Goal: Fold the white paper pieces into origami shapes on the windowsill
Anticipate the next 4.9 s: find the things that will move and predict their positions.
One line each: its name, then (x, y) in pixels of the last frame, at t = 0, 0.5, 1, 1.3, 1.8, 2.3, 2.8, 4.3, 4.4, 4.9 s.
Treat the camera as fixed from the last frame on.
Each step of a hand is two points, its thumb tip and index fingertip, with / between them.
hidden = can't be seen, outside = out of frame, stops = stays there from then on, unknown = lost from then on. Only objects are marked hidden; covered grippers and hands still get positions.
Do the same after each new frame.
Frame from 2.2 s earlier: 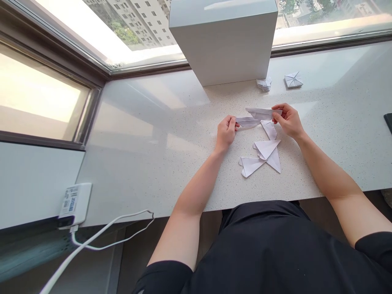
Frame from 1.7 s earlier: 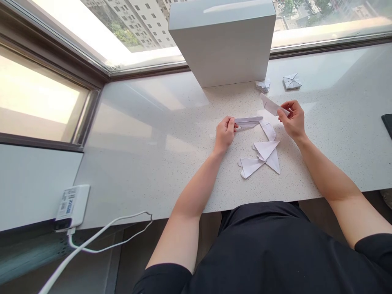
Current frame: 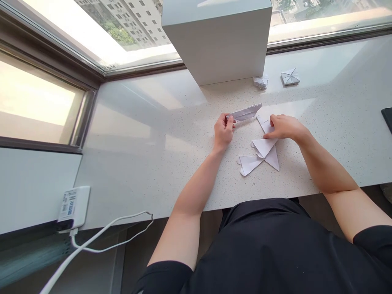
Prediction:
white paper boat: (246, 116) (245, 115) (250, 115) (252, 115) (257, 115) hidden hidden hidden hidden hidden
white paper boat: (265, 125) (274, 112) (251, 120) (249, 121) (252, 120) (253, 120) (253, 119) (253, 119) (253, 119) (266, 106)
left hand: (232, 113)/(233, 119) (232, 112)/(233, 118) (241, 118)/(240, 122) (244, 122)/(242, 125) (245, 121)/(243, 124) (243, 122)/(243, 123) (243, 122)/(243, 116) (240, 122)/(242, 122) stops
right hand: (264, 137)/(272, 127) (274, 114)/(278, 117) (260, 117)/(257, 118) (259, 119)/(254, 121) (259, 120)/(257, 108) (262, 118)/(262, 118) (263, 121)/(262, 118) (265, 117)/(264, 117) (265, 117)/(265, 117) (277, 106)/(281, 105)

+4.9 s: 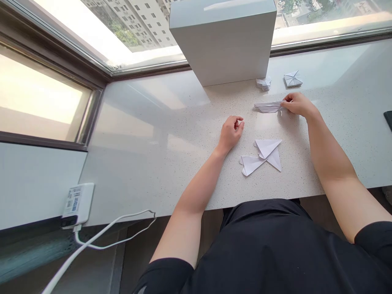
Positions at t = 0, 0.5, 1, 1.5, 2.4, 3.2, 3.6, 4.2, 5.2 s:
white paper heart: (266, 147) (266, 147) (266, 147) (266, 147) (249, 115) (241, 112) (242, 115) hidden (237, 108)
white paper heart: (275, 159) (275, 159) (275, 159) (275, 159) (275, 159) (267, 151) (258, 120) (248, 117) (242, 108)
white paper heart: (251, 164) (251, 164) (251, 164) (251, 164) (251, 164) (251, 164) (251, 164) (251, 164) (251, 123)
left hand: (242, 123)/(243, 121) (242, 123)/(244, 122) (242, 123)/(243, 122) (242, 123)/(244, 123) (252, 129)/(249, 130) (244, 118)/(241, 127) (248, 121)/(245, 129) (249, 122)/(245, 129) (244, 118)/(240, 126)
right hand: (279, 107)/(283, 106) (279, 103)/(280, 100) (280, 104)/(280, 98) (272, 126)/(274, 123) (249, 125)/(259, 123) (269, 146)/(269, 142) (259, 117)/(266, 117) (252, 116)/(257, 111) (247, 135)/(254, 136)

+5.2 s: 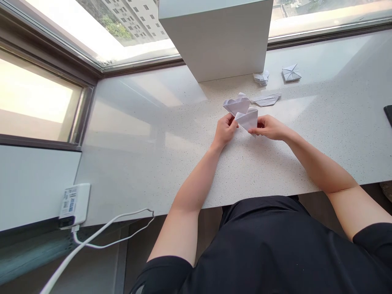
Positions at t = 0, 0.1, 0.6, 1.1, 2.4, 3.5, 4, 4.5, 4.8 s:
white paper heart: (239, 105) (239, 106) (242, 113) hidden hidden hidden hidden hidden hidden
white paper heart: (248, 119) (251, 117) (253, 114) (250, 117) (249, 120) (286, 84) (297, 92) stops
left hand: (241, 114)/(238, 123) (241, 115)/(238, 124) (247, 122)/(243, 128) (249, 126)/(246, 129) (248, 127)/(243, 130) (249, 128)/(248, 125) stops
right hand: (245, 132)/(252, 133) (244, 128)/(252, 130) (247, 124)/(252, 116) (246, 126)/(254, 126) (248, 125)/(253, 126) (277, 96)/(280, 97) (295, 102)/(299, 102) (297, 102)/(301, 96) (298, 102)/(300, 97)

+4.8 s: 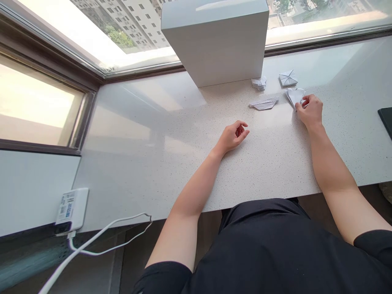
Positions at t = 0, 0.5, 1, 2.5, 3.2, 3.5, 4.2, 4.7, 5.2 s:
white paper heart: (295, 97) (294, 96) (294, 97) (294, 96) (294, 96) (294, 96) (294, 96) (294, 96) (290, 104)
square white origami bundle: (288, 79) (288, 79) (288, 79) (288, 79) (288, 79) (288, 79) (288, 79) (288, 79) (279, 92)
left hand: (249, 132)/(247, 129) (249, 132)/(247, 130) (249, 132)/(247, 130) (248, 134)/(248, 136) (247, 133)/(249, 130) (247, 133)/(250, 128) (249, 132)/(251, 127) (252, 129)/(254, 127) (250, 124)/(251, 124)
right hand: (295, 106)/(298, 101) (290, 103)/(299, 100) (289, 104)/(294, 102) (249, 142)/(253, 142) (254, 131)/(258, 131) (254, 131)/(258, 132) (269, 107)/(274, 109) (300, 65)/(303, 65) (262, 77)/(266, 69)

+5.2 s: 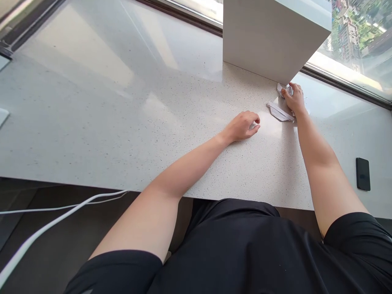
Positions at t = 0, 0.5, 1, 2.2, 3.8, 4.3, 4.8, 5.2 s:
white paper boat: (280, 114) (271, 141) (274, 153) stops
white paper heart: (301, 125) (295, 130) (287, 133) (270, 140) (270, 128) (272, 119) hidden hidden
small white origami bundle: (284, 90) (261, 119) (256, 134) (258, 130) (237, 113) (257, 132) (265, 134) (264, 132)
square white origami bundle: (295, 110) (284, 117) (274, 123) (261, 124) (249, 93) (253, 107) (258, 123) (258, 124)
left hand: (258, 126)/(258, 126) (265, 132)/(263, 116) (262, 148)/(267, 120) (260, 145)/(263, 119) (237, 98)/(240, 81) (274, 139)/(277, 102) (238, 103)/(245, 97) (257, 135)/(258, 110)
right hand: (281, 89)/(286, 85) (257, 119)/(256, 111) (294, 114)/(295, 109) (264, 131)/(270, 123) (261, 137)/(259, 120) (264, 125)/(260, 116) (274, 146)/(267, 132) (260, 145)/(270, 129)

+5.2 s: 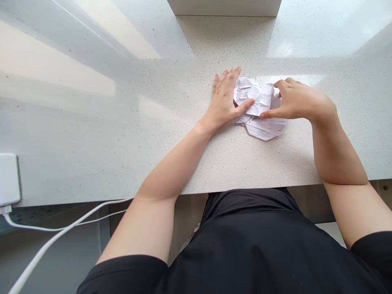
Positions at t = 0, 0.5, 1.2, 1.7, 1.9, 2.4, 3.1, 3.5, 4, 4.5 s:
white paper boat: (265, 129) (265, 129) (265, 129) hidden hidden hidden (289, 98) (288, 102) (276, 101) (274, 100)
small white origami bundle: (260, 100) (255, 98) (262, 125) (258, 128) (257, 125) (259, 116) hidden hidden hidden hidden
square white origami bundle: (246, 90) (243, 86) (243, 103) stops
left hand: (251, 106)/(246, 70) (249, 99)/(238, 56) (222, 81)/(234, 63) (231, 85)/(238, 66) (230, 85)/(240, 66) (228, 86)/(237, 64) (222, 82)/(237, 59) (266, 128)/(271, 93) (265, 132)/(272, 98) (265, 132)/(273, 99)
right hand: (258, 119)/(269, 93) (255, 105)/(257, 93) (261, 138)/(261, 111) (255, 141)/(255, 116) (257, 135)/(258, 116) (257, 126)/(258, 116) (274, 85)/(279, 53) (293, 87)/(296, 77) (283, 89)/(276, 83) (281, 96)/(279, 95)

